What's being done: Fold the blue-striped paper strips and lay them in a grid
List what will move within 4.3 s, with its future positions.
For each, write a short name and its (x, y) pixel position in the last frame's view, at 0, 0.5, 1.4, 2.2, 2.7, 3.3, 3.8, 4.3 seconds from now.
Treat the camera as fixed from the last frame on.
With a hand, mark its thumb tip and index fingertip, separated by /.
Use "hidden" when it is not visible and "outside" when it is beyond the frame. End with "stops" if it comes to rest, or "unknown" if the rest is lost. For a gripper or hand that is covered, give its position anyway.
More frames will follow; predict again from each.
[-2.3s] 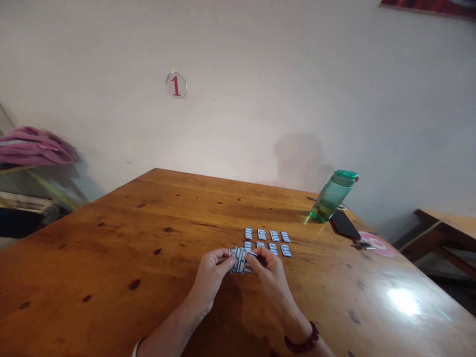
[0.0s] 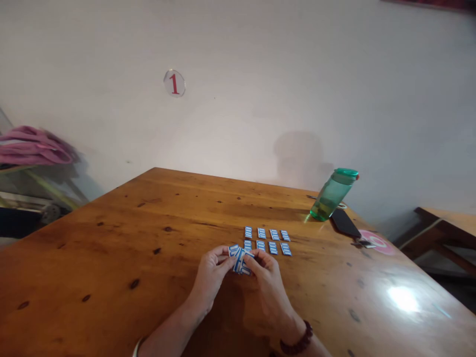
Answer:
bunch of blue-striped paper strips: (239, 259) (240, 259) (241, 264) (240, 262) (241, 263) (238, 260) (238, 270) (238, 269)
left hand: (242, 257)/(241, 256) (241, 258)/(241, 258) (244, 260)/(245, 262) (243, 258)/(242, 259) (247, 260)/(250, 259) (244, 259)/(236, 259) (225, 264)/(231, 249) (228, 293)/(232, 257)
right hand: (244, 254)/(245, 258) (245, 254)/(246, 257) (246, 258)/(247, 263) (245, 255)/(248, 260) (243, 256)/(246, 257) (239, 259)/(240, 260) (247, 271)/(239, 272) (246, 270)/(241, 273)

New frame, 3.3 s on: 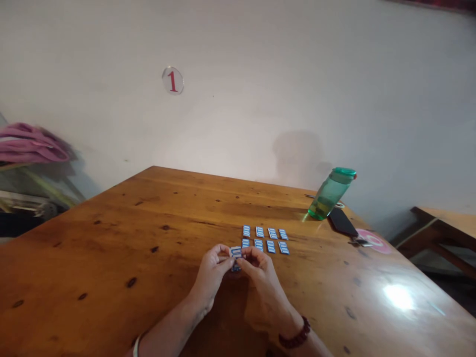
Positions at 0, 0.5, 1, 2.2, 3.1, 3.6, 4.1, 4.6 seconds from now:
bunch of blue-striped paper strips: (236, 258) (235, 268) (235, 268) (233, 257) (236, 258) (237, 255) (237, 257) (238, 259)
left hand: (241, 257)/(234, 257) (222, 263)/(229, 247) (226, 291)/(230, 256) (232, 255)/(228, 258) (236, 257)/(234, 262) (233, 254)/(230, 259) (235, 255)/(233, 262) (239, 256)/(237, 265)
right hand: (237, 257)/(238, 258) (244, 270)/(237, 270) (244, 268)/(238, 272) (237, 260)/(239, 269) (237, 259)/(237, 267) (246, 250)/(245, 259) (242, 253)/(246, 259) (241, 254)/(244, 260)

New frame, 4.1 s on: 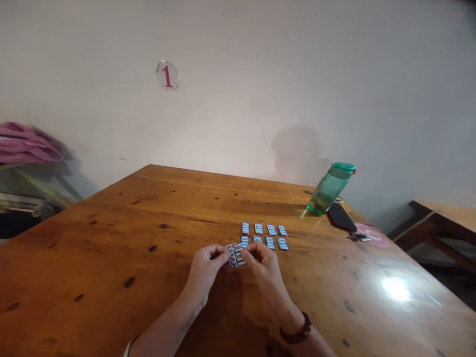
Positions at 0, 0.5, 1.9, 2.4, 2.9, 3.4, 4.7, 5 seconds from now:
bunch of blue-striped paper strips: (236, 255) (237, 257) (238, 262) (238, 261) (242, 254) (236, 259) (236, 264) (256, 248)
left hand: (234, 253)/(232, 259) (238, 254)/(237, 262) (229, 290)/(230, 255) (229, 294)/(233, 258) (239, 259)/(237, 256) (236, 257)/(233, 260) (237, 255)/(231, 262) (229, 248)/(226, 254)
right hand: (241, 251)/(245, 257) (240, 252)/(244, 258) (247, 264)/(243, 269) (248, 264)/(244, 269) (241, 254)/(243, 262) (233, 258)/(236, 266) (240, 259)/(241, 265) (258, 244)/(260, 250)

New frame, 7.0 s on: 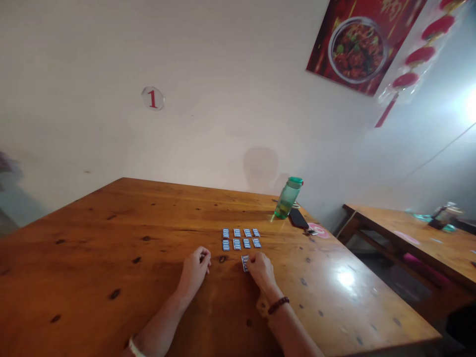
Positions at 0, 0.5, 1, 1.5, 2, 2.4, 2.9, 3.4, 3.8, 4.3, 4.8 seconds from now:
pile of blue-striped paper strips: hidden hidden hidden hidden hidden (222, 240) (189, 262) (164, 281) (154, 285) (168, 271) (162, 281)
left hand: (211, 253)/(210, 259) (210, 253)/(210, 260) (210, 252)/(209, 259) (214, 253)/(208, 262) (218, 228)/(216, 233) (249, 243)/(245, 231) (207, 266)/(201, 243) (161, 272)/(161, 251) (154, 301)/(147, 272) (171, 286)/(164, 261) (163, 304)/(160, 264)
right hand: (252, 261)/(249, 263) (251, 260)/(250, 260) (268, 237)/(268, 244) (262, 229)/(260, 226) (241, 233)/(236, 228) (257, 227)/(252, 225) (247, 234)/(246, 230) (166, 317)/(163, 276) (158, 294)/(157, 266) (175, 278)/(175, 258) (160, 306)/(157, 274)

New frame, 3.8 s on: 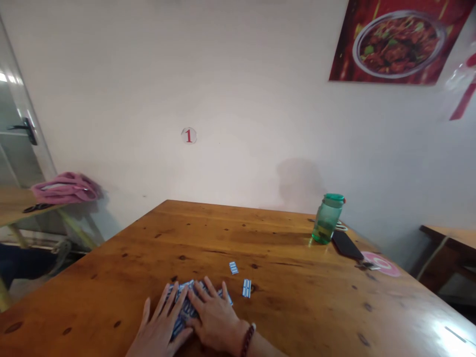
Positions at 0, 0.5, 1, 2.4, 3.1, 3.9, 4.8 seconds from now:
pile of blue-striped paper strips: (189, 305) (200, 293) (195, 303) (215, 298) (211, 306) (201, 299) (212, 301)
left hand: (188, 322)/(184, 290) (203, 309)/(197, 281) (196, 328)/(194, 284) (213, 305)/(214, 278) (212, 315)/(212, 282) (236, 304)/(237, 277) (215, 312)/(213, 281)
right hand: (192, 317)/(191, 287) (206, 302)/(207, 279) (193, 330)/(191, 295) (222, 310)/(225, 282) (219, 293)/(220, 271) (248, 272)/(243, 282) (248, 277)/(243, 287)

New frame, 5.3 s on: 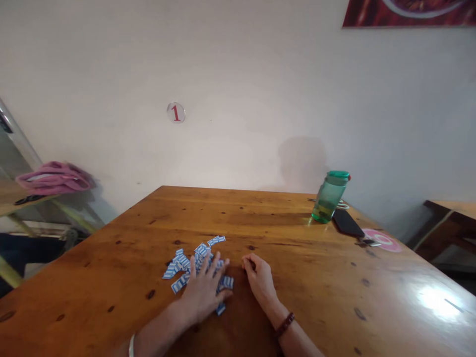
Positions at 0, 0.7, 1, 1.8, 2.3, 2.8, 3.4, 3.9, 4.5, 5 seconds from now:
pile of blue-striped paper strips: (200, 275) (199, 295) (196, 293) (200, 295) (193, 284) (189, 289) (194, 282) (180, 302) (188, 287) (196, 294)
left hand: (232, 292)/(229, 262) (199, 269)/(195, 248) (201, 285)/(204, 260) (216, 257)/(212, 240) (206, 289)/(209, 262) (195, 265)/(193, 246) (235, 278)/(238, 253) (165, 277)/(160, 259) (204, 325)/(213, 282) (219, 283)/(222, 255)
right hand: (245, 258)/(241, 267) (245, 259)/(240, 267) (221, 295)/(213, 281) (236, 270)/(228, 270) (221, 296)/(215, 291) (233, 272)/(231, 281) (241, 264)/(237, 270) (236, 273)/(231, 281) (219, 304)/(218, 306) (222, 287)/(217, 280)

